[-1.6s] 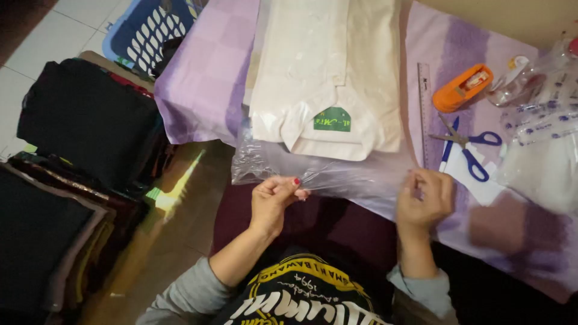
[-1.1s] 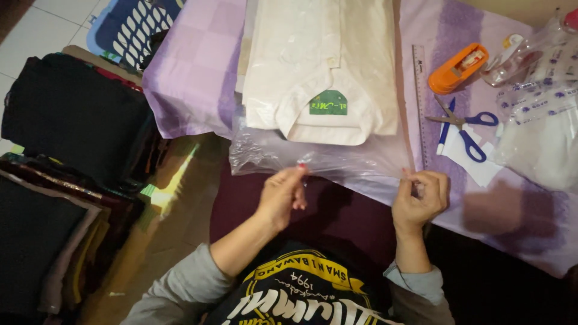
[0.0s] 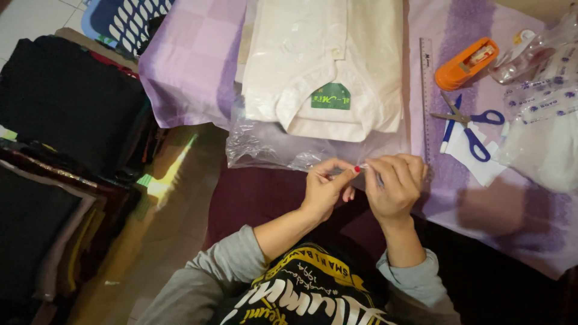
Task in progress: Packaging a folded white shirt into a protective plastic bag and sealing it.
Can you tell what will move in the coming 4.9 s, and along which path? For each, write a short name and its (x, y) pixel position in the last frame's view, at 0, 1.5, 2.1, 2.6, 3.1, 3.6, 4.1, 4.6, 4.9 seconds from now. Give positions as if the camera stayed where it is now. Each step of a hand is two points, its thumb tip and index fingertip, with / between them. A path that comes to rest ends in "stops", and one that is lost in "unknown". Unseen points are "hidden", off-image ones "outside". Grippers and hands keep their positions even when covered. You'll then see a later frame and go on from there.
left hand: (358, 170)/(357, 172) (304, 170)/(306, 177) (307, 162)/(305, 163) (310, 167)/(307, 172) (298, 164)/(288, 157) (289, 162)/(280, 172) (287, 169)/(271, 186) (288, 172)/(279, 168) (281, 174)/(281, 170)
right hand: (370, 161)/(367, 162) (361, 175)/(362, 180) (346, 167)/(350, 163) (382, 172)/(375, 165) (379, 166)/(379, 176) (377, 168)/(384, 180) (392, 176)/(420, 168) (418, 151)/(434, 142) (455, 145)/(454, 125)

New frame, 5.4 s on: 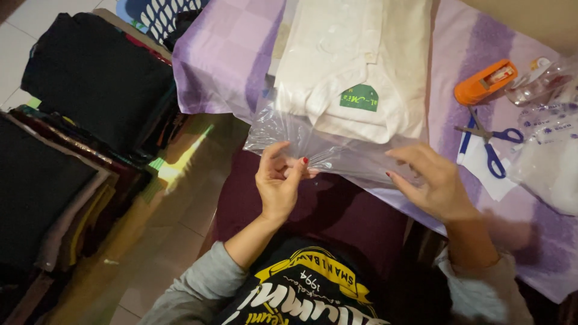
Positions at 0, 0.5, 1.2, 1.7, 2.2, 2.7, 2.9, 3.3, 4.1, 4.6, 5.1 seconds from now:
clear plastic ruler: (366, 149) (350, 157) (355, 160) (354, 162) (355, 161) (360, 160) (359, 159) (356, 160) (359, 166) (358, 161) (359, 153)
left hand: (304, 160)/(289, 144) (305, 160)/(301, 148) (304, 158)/(303, 146) (301, 157)/(301, 145) (304, 157)/(304, 145) (308, 154)/(308, 141) (306, 155)/(306, 141) (303, 156)/(305, 144) (304, 155)/(304, 154) (303, 152)/(306, 151) (305, 138)/(307, 141)
right hand: (389, 173)/(388, 157) (384, 167)/(374, 158) (374, 171)/(388, 179) (384, 180)/(383, 175) (405, 170)/(397, 168) (410, 169)/(399, 165) (406, 170)/(396, 165) (401, 166)/(394, 166) (403, 171)/(398, 173) (403, 169)/(395, 168) (407, 160)/(401, 161)

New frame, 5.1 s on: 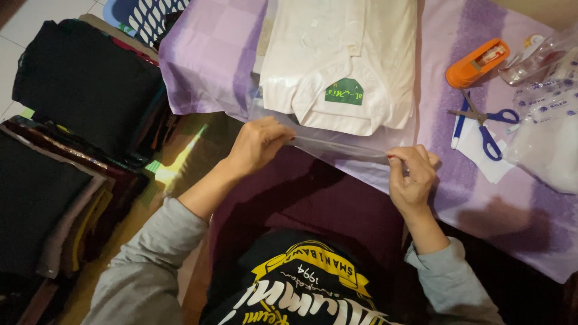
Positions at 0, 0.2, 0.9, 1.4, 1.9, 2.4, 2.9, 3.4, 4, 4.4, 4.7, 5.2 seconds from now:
clear plastic ruler: (343, 149) (343, 147) (340, 147) (339, 148) (339, 145) (340, 141) (339, 138) (339, 140) (339, 144) (340, 146) (340, 148) (340, 142)
left hand: (289, 136)/(290, 139) (289, 134)/(294, 134) (286, 131)/(296, 132) (281, 128)/(285, 138) (287, 141)/(289, 143) (282, 129)/(294, 126) (281, 123)/(290, 126) (288, 129)/(285, 132) (282, 139)/(282, 141) (283, 142)/(282, 141) (282, 143)/(281, 143) (276, 131)/(288, 124)
right hand: (392, 154)/(386, 155) (392, 154)/(385, 158) (378, 158)/(376, 152) (380, 159)/(375, 152) (383, 156)/(376, 150) (383, 146)/(382, 142) (371, 154)/(378, 140) (376, 151)/(381, 144) (381, 156)/(375, 149) (381, 160)/(376, 154) (380, 163)/(376, 155) (385, 154)/(379, 148)

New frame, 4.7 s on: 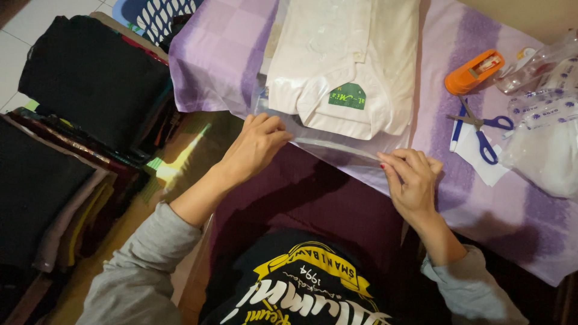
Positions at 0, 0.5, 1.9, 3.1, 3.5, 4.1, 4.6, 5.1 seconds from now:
clear plastic bag with folded white shirt: (340, 74) (342, 72) (342, 68) (350, 61) (352, 60) (353, 62) (354, 54) (354, 51)
clear plastic ruler: (343, 149) (344, 143) (341, 137) (346, 138) (342, 139) (347, 143) (325, 128) (323, 127)
left hand: (287, 142)/(286, 142) (282, 130)/(294, 123) (290, 125)/(290, 126) (278, 118)/(272, 115) (259, 110)/(258, 111) (314, 170)/(318, 154) (336, 135)/(274, 99) (349, 136)/(282, 89)
right hand: (383, 164)/(378, 156) (388, 156)/(381, 150) (380, 146)/(378, 142) (398, 145)/(397, 146) (401, 150)/(415, 118) (404, 150)/(414, 123) (382, 151)/(389, 126) (391, 158)/(398, 137)

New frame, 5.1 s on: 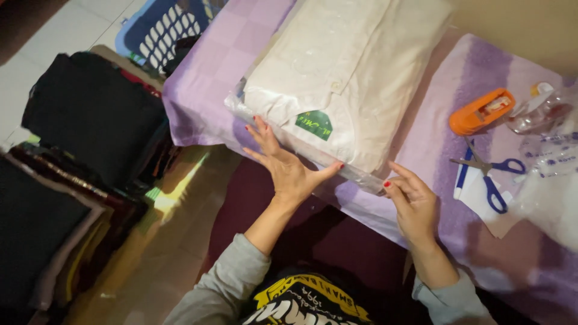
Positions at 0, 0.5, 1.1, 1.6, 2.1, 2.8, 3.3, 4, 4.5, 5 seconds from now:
clear plastic bag with folded white shirt: (341, 79) (345, 74) (344, 70) (342, 71) (340, 72) (337, 75) (337, 75) (331, 79) (329, 81) (328, 82)
orange tape dispenser: (481, 112) (481, 112) (488, 112) (479, 115) (475, 116) (473, 114) (472, 115) (458, 115) stops
piece of clear tape: hidden hidden hidden hidden (475, 129) (478, 133) (477, 131) (313, 156) (305, 152) (307, 148)
left hand: (341, 164)/(267, 124) (339, 171)/(273, 127) (340, 170)/(276, 129) (341, 169)/(280, 129) (342, 170)/(280, 129) (343, 169)/(281, 129) (342, 169)/(278, 129) (344, 170)/(277, 135) (323, 159)/(278, 135) (322, 155)/(279, 135)
right hand: (387, 184)/(393, 161) (479, 151)/(492, 138) (466, 131)/(482, 121) (469, 136)/(478, 128) (472, 134)/(482, 131) (468, 136)/(469, 140) (464, 137)/(465, 142) (328, 171)/(315, 156) (319, 173)/(304, 149) (323, 170)/(306, 147)

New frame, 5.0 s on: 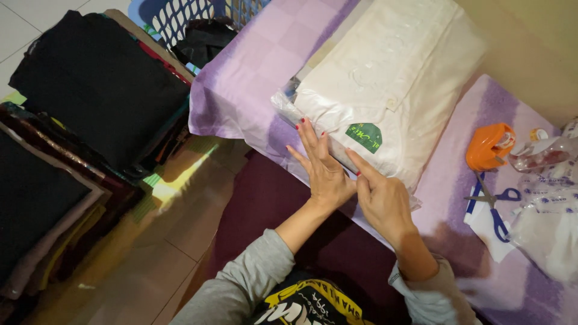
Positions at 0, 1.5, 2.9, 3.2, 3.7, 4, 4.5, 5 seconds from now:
clear plastic bag with folded white shirt: (387, 92) (392, 86) (394, 87) (392, 87) (392, 88) (391, 84) (398, 81) (397, 84)
orange tape dispenser: (490, 146) (490, 146) (503, 148) (501, 147) (492, 147) (504, 148) stops
piece of clear tape: hidden hidden (500, 158) (500, 161) (490, 161) (475, 150) (320, 125) (320, 122)
left hand: (359, 162)/(328, 134) (379, 175)/(326, 127) (377, 174)/(325, 127) (377, 173)/(323, 126) (378, 173)/(326, 127) (382, 176)/(329, 134) (359, 163)/(316, 140) (355, 160)/(307, 133)
right hand: (361, 176)/(348, 151) (398, 127)/(422, 99) (492, 159)/(507, 160) (496, 166)/(495, 166) (478, 165)/(478, 167) (481, 157)/(476, 151) (332, 149)/(319, 123) (333, 148)/(320, 123)

